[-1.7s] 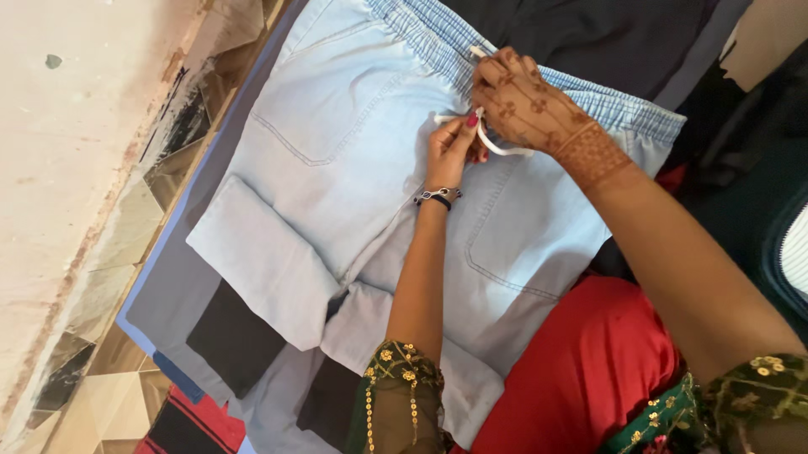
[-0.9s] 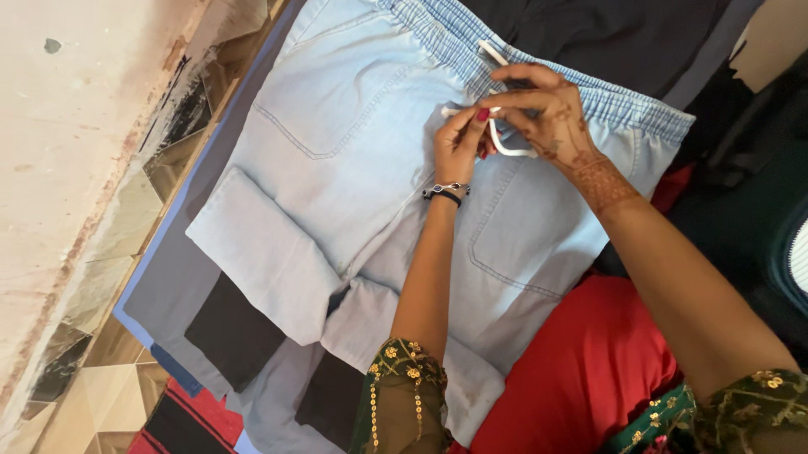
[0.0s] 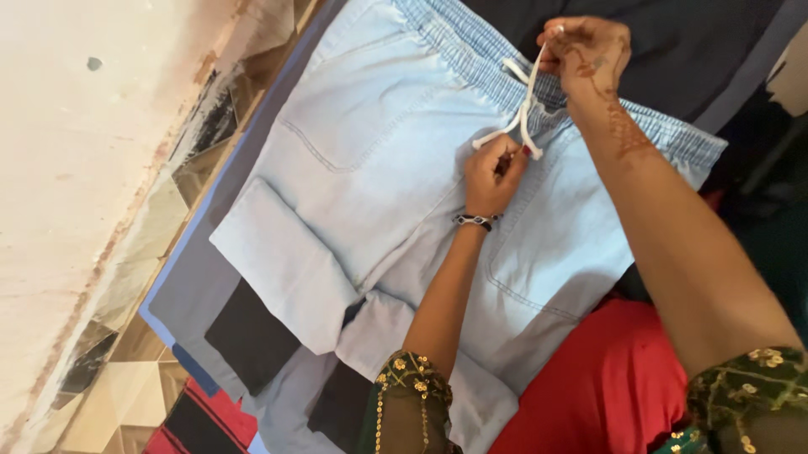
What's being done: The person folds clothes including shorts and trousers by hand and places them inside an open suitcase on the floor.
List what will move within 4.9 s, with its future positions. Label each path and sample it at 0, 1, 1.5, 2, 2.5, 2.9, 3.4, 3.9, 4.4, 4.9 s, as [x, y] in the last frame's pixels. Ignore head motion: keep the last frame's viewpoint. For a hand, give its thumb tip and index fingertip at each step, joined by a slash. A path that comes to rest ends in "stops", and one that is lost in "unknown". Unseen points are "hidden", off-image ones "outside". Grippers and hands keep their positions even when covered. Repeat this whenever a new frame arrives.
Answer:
light blue drawstring denim trousers: [442, 189] [436, 246] [446, 202] [442, 212] [502, 340] [508, 297] [527, 313] [532, 295] [525, 318] [512, 283]
left hand: [522, 150]/[514, 159] [346, 242]/[311, 239] [234, 250]/[229, 252] [218, 226]/[184, 225] outside outside/[477, 430] outside outside/[527, 439] outside outside
right hand: [550, 21]/[546, 26] [510, 336]/[512, 326] [519, 326]/[515, 314] [525, 324]/[522, 317] [618, 295]/[618, 285] [628, 319]/[628, 302] [602, 330]/[596, 320] [597, 330]/[592, 322] [639, 251]/[662, 230] [678, 203]/[691, 213]

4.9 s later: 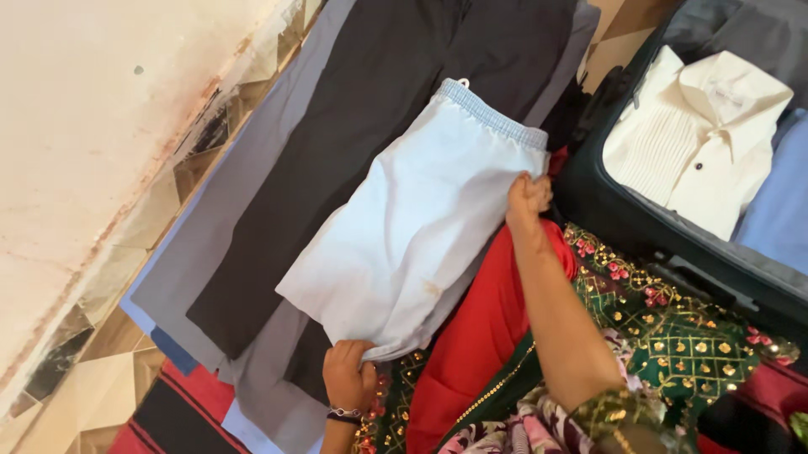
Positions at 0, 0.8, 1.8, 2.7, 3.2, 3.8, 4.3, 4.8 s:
light blue drawstring denim trousers: [423, 221] [422, 208] outside outside [697, 257] [689, 258] [679, 252] [691, 271]
left hand: [367, 362]/[371, 348] [307, 316]/[311, 303] [644, 113]/[670, 94] [734, 14]/outside [512, 275]/[537, 266] [693, 322]/[712, 300] [768, 339]/[793, 288] [537, 250]/[516, 229]
right hand: [523, 166]/[534, 175] [507, 162]/[523, 168] outside outside outside outside outside outside

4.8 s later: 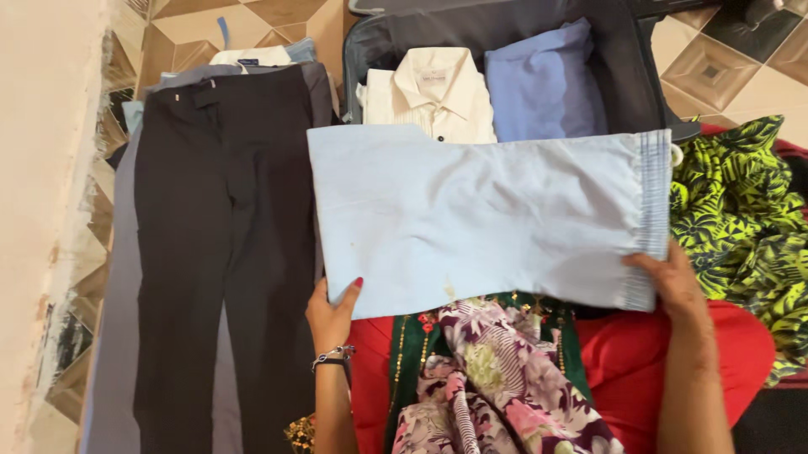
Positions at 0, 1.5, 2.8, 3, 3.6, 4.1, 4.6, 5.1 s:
light blue drawstring denim trousers: [486, 221] [447, 250] [413, 248] [405, 247] [367, 259] [376, 276] [385, 261] [420, 255]
left hand: [358, 283]/[340, 276] [496, 275]/[483, 234] [437, 253]/[445, 244] [431, 256]/[412, 235] [416, 280]/[418, 250] [390, 306]/[406, 281] [429, 272]/[414, 249] [472, 262]/[449, 230]
right hand: [633, 260]/[637, 245] [600, 301]/[596, 249] [490, 269]/[484, 259] [486, 273]/[492, 244] [413, 335]/[402, 254] [429, 282]/[447, 246] [473, 272]/[451, 262] [531, 252]/[499, 253]

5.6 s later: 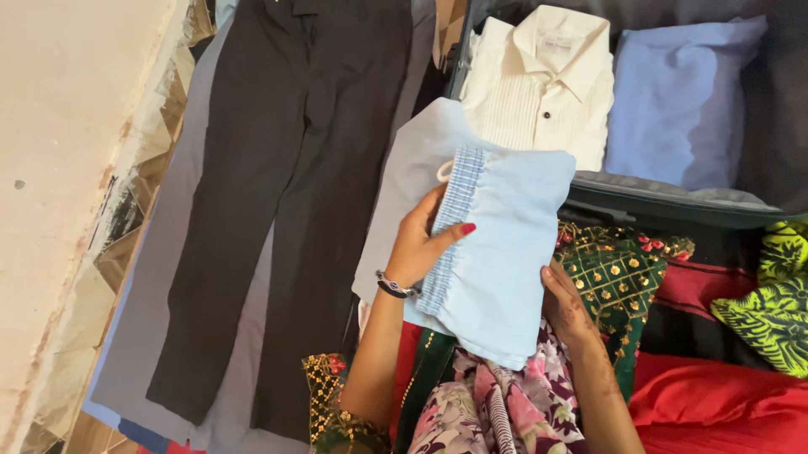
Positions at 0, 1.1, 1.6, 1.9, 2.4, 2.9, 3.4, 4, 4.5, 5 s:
light blue drawstring denim trousers: [473, 227] [508, 246] [442, 230] [439, 242] [431, 241] [430, 237] [428, 242] [317, 280] [318, 271] [316, 273]
left hand: [467, 223]/[454, 183] [531, 289]/[521, 239] [415, 249]/[444, 226] [394, 278]/[422, 266] [388, 265]/[387, 242] [383, 299]/[385, 291] [367, 293]/[369, 275] [304, 363]/[302, 338] [282, 334]/[266, 344] [275, 344]/[284, 359]
right hand: [546, 269]/[534, 253] [567, 295]/[589, 264] [433, 266]/[464, 217] [404, 311]/[407, 242] [437, 225]/[444, 187] [441, 143]/[465, 119] [474, 173]/[470, 175] [364, 235]/[381, 206] [357, 235]/[368, 208] [375, 219]/[353, 218]

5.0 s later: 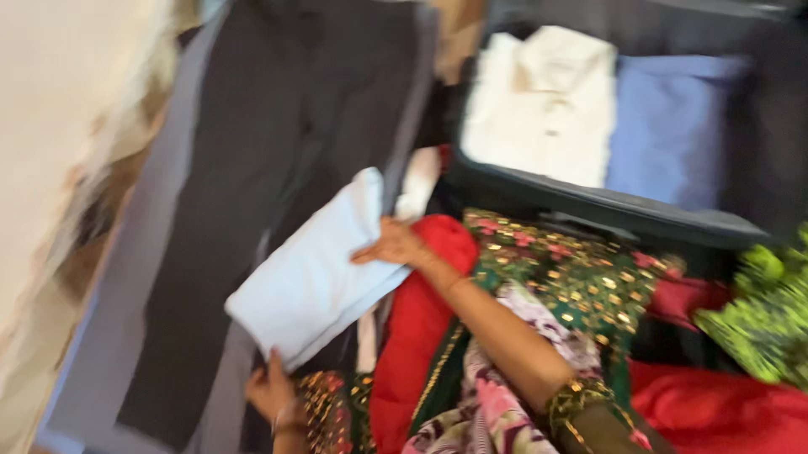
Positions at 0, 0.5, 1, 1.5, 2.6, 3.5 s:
light blue drawstring denim trousers: [318, 275] [413, 177] [651, 24] [629, 43] [641, 33] [630, 50]
left hand: [274, 347]/[282, 364] [329, 243]/[347, 210] [508, 70]/[506, 42] [538, 66]/[524, 61] [595, 70]/[589, 16] [586, 87]/[577, 32]
right hand: [379, 221]/[357, 221] [454, 231]/[470, 177] [740, 55]/[771, 39] [694, 72]/[718, 66] [657, 34]/[754, 5] [638, 50]/[674, 9]

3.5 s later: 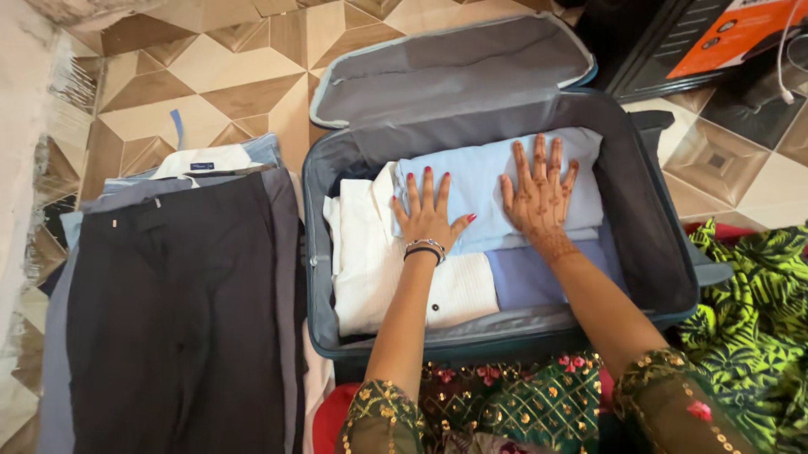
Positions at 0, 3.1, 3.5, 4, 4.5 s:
light blue drawstring denim trousers: [492, 192] [339, 351] stops
black trousers: [177, 347] [190, 390] [199, 391] [191, 407] [193, 383]
left hand: [472, 217]/[445, 173] outside outside outside outside
right hand: [503, 180]/[518, 142] [447, 430]/[444, 410] outside outside outside

